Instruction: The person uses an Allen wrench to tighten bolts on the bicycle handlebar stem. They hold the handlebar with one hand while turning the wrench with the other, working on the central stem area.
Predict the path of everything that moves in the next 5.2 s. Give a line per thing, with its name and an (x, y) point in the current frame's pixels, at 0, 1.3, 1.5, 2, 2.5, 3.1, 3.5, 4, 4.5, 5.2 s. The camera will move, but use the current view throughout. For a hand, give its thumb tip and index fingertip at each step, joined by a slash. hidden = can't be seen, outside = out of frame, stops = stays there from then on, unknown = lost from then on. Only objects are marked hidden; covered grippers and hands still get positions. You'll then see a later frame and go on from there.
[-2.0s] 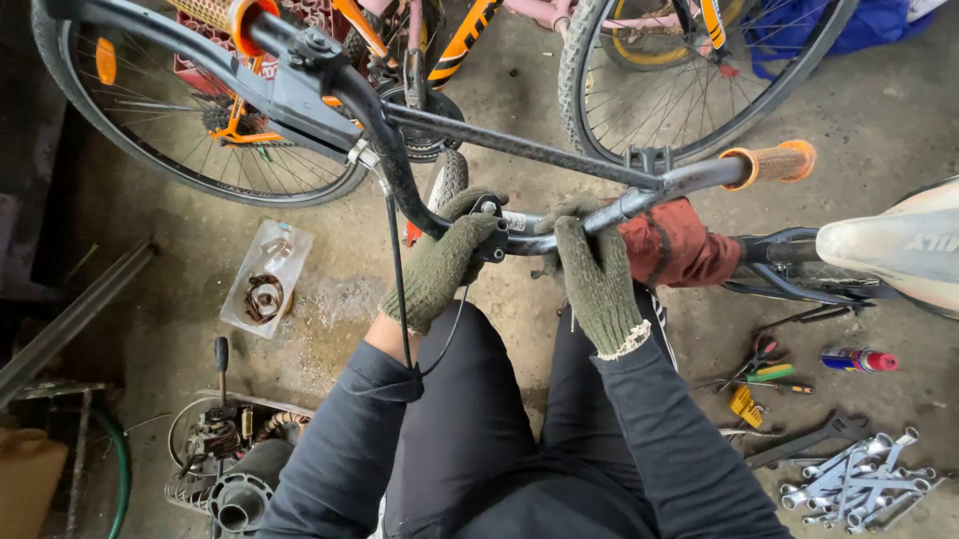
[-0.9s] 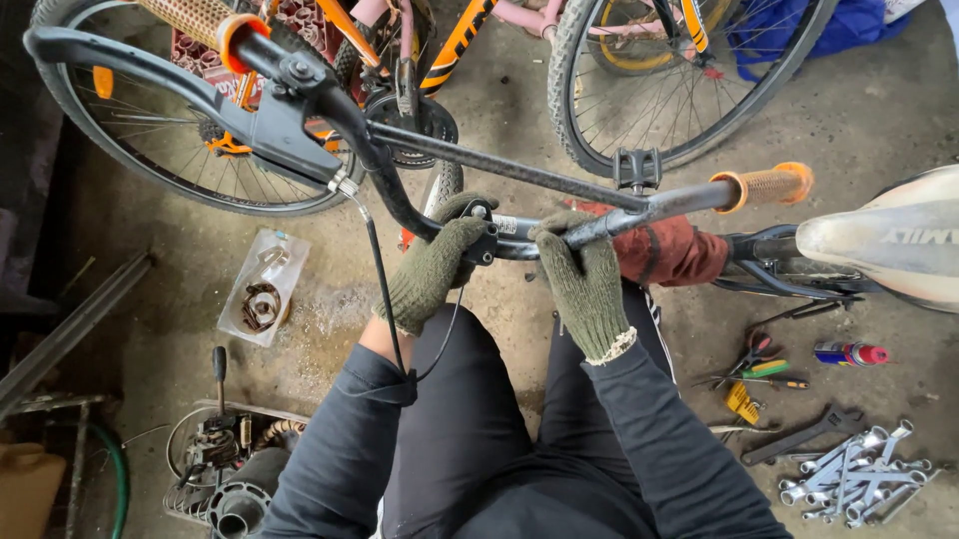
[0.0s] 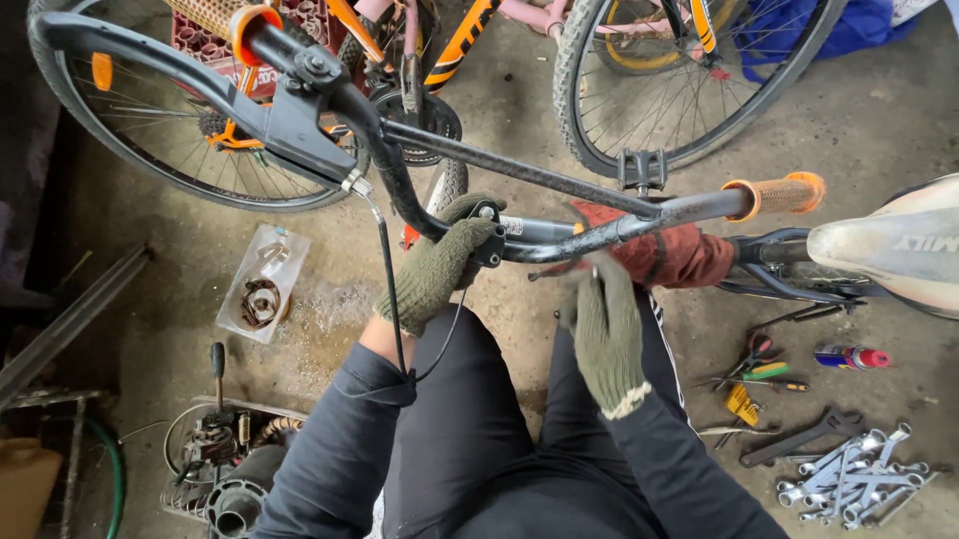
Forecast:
silver Allen wrench: (595, 274) (585, 139) (583, 136) (589, 228) (517, 265) (549, 267) (572, 268) (508, 258) (508, 257) (573, 278)
right hand: (587, 284)/(584, 258) (561, 194)/(552, 145) (566, 200)/(552, 140) (580, 244)/(567, 232) (518, 282)/(521, 260) (521, 285)/(505, 256) (525, 283)/(496, 251) (496, 268)/(504, 248) (513, 271)/(510, 245) (521, 276)/(499, 251)

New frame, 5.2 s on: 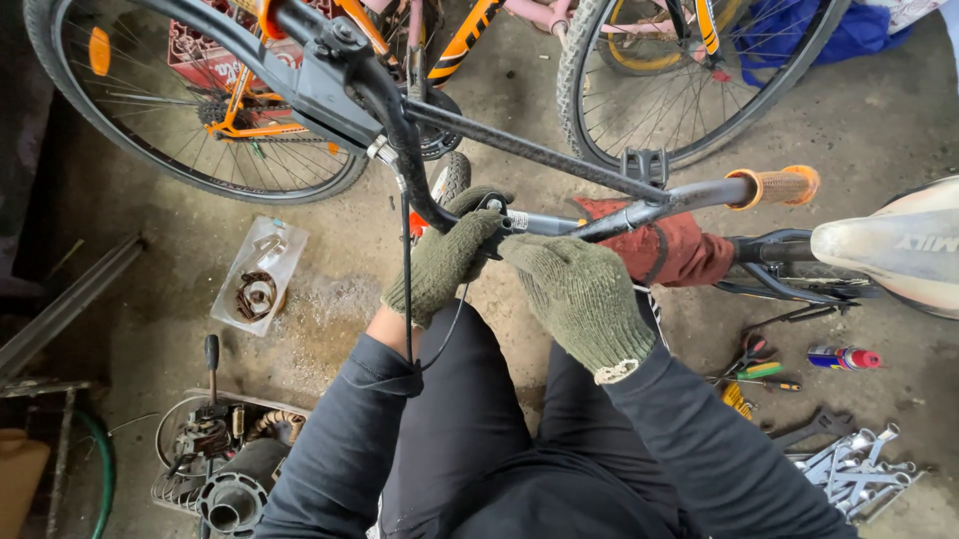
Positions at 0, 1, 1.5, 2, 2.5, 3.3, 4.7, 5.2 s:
silver Allen wrench: (577, 271) (520, 255) (518, 276) (507, 321) (515, 252) (516, 257) (509, 272) (520, 255)
right hand: (525, 269)/(505, 243) (530, 278)/(526, 233) (522, 293)/(517, 242) (504, 304)/(515, 248) (520, 288)/(512, 248) (548, 290)/(520, 248) (503, 302)/(496, 253) (524, 289)/(534, 270)

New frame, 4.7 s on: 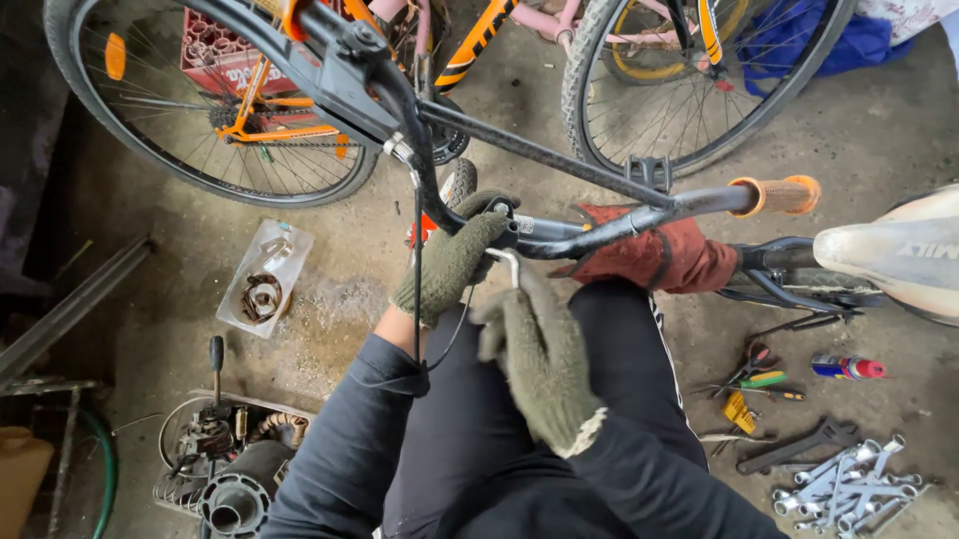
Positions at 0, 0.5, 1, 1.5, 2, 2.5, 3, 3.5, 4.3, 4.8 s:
silver Allen wrench: (514, 273) (525, 256) (525, 256) (527, 266) (457, 317) (497, 288) (535, 259) (522, 258) (524, 259) (502, 333)
right hand: (507, 302)/(501, 254) (528, 290)/(538, 272) (546, 286)/(531, 249) (533, 290)/(522, 270) (497, 287)/(467, 273) (494, 314)/(482, 290) (533, 283)/(548, 250) (533, 272)/(533, 238) (527, 282)/(508, 246) (529, 277)/(514, 240)

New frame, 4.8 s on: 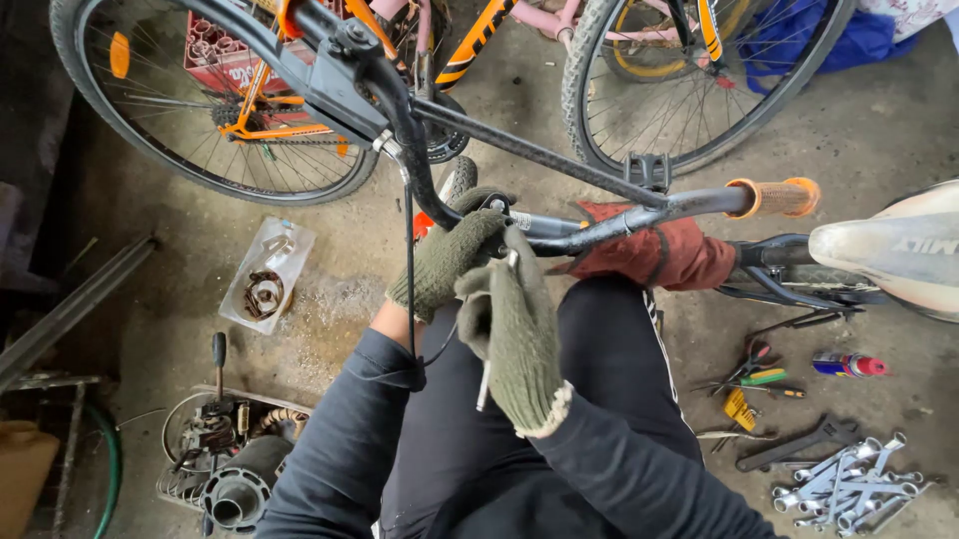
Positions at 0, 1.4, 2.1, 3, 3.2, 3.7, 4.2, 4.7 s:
silver Allen wrench: (498, 329) (569, 268) (514, 250) (518, 279) (466, 317) (499, 306) (541, 254) (534, 260)
left hand: (501, 217)/(512, 201) (497, 207)/(501, 193) (503, 206)/(505, 190) (495, 212)/(516, 201) (504, 203)/(506, 191) (502, 197)/(499, 190) (504, 208)/(505, 194) (504, 209)/(507, 196)
right hand: (524, 273)/(509, 236) (519, 279)/(520, 249) (505, 277)/(520, 257) (520, 305)/(493, 310) (478, 300)/(433, 296) (496, 333)/(482, 268) (532, 282)/(554, 271) (552, 289)/(538, 248)

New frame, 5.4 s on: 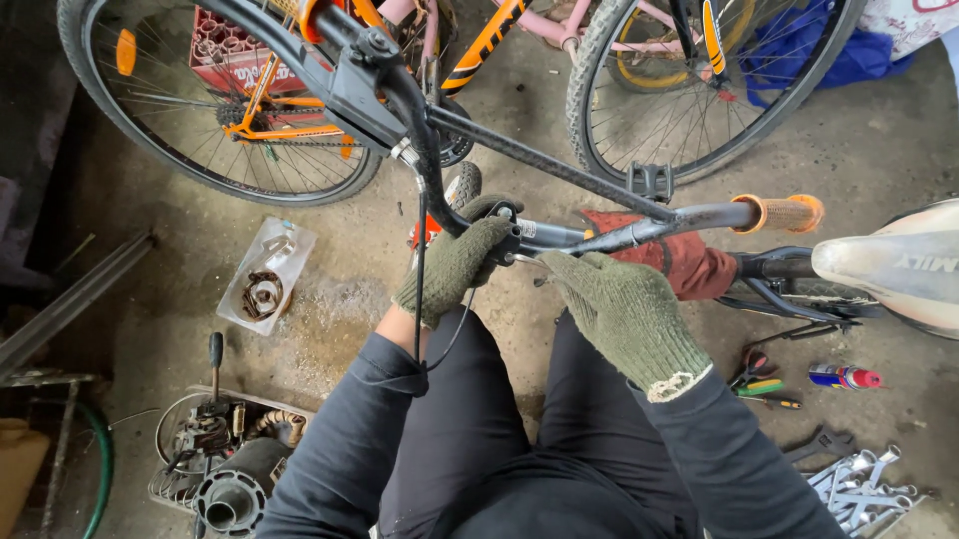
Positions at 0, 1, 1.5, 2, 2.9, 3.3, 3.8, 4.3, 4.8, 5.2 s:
silver Allen wrench: (532, 260) (526, 260) (527, 261) (521, 277) (473, 329) (526, 280) (537, 269) (533, 267) (537, 264) (524, 259)
right hand: (556, 291)/(545, 261) (556, 296)/(547, 255) (547, 302)/(556, 268) (516, 287)/(501, 326) (474, 306)/(443, 295) (514, 310)/(506, 291) (544, 296)/(552, 260) (544, 292)/(548, 253) (545, 295)/(543, 241) (547, 298)/(536, 235)

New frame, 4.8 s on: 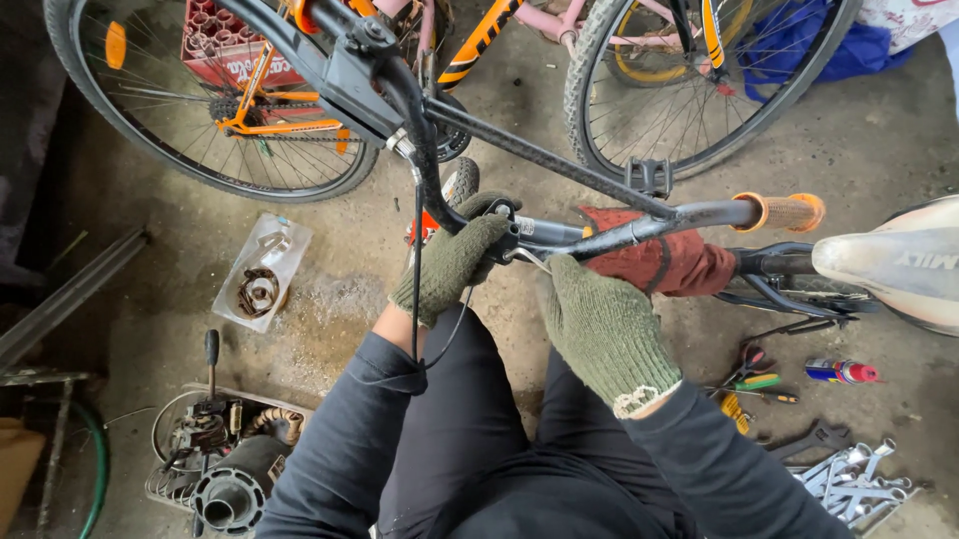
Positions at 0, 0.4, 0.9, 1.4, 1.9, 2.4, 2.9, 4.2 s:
silver Allen wrench: (536, 262) (524, 257) hidden hidden hidden (539, 270) (537, 312) (503, 337)
right hand: (544, 293)/(543, 238) (546, 296)/(536, 232) (547, 289)/(525, 242) (559, 288)/(528, 259) (551, 303)/(525, 260) (537, 296)/(532, 242) (530, 294)/(523, 259) (508, 292)/(518, 250)

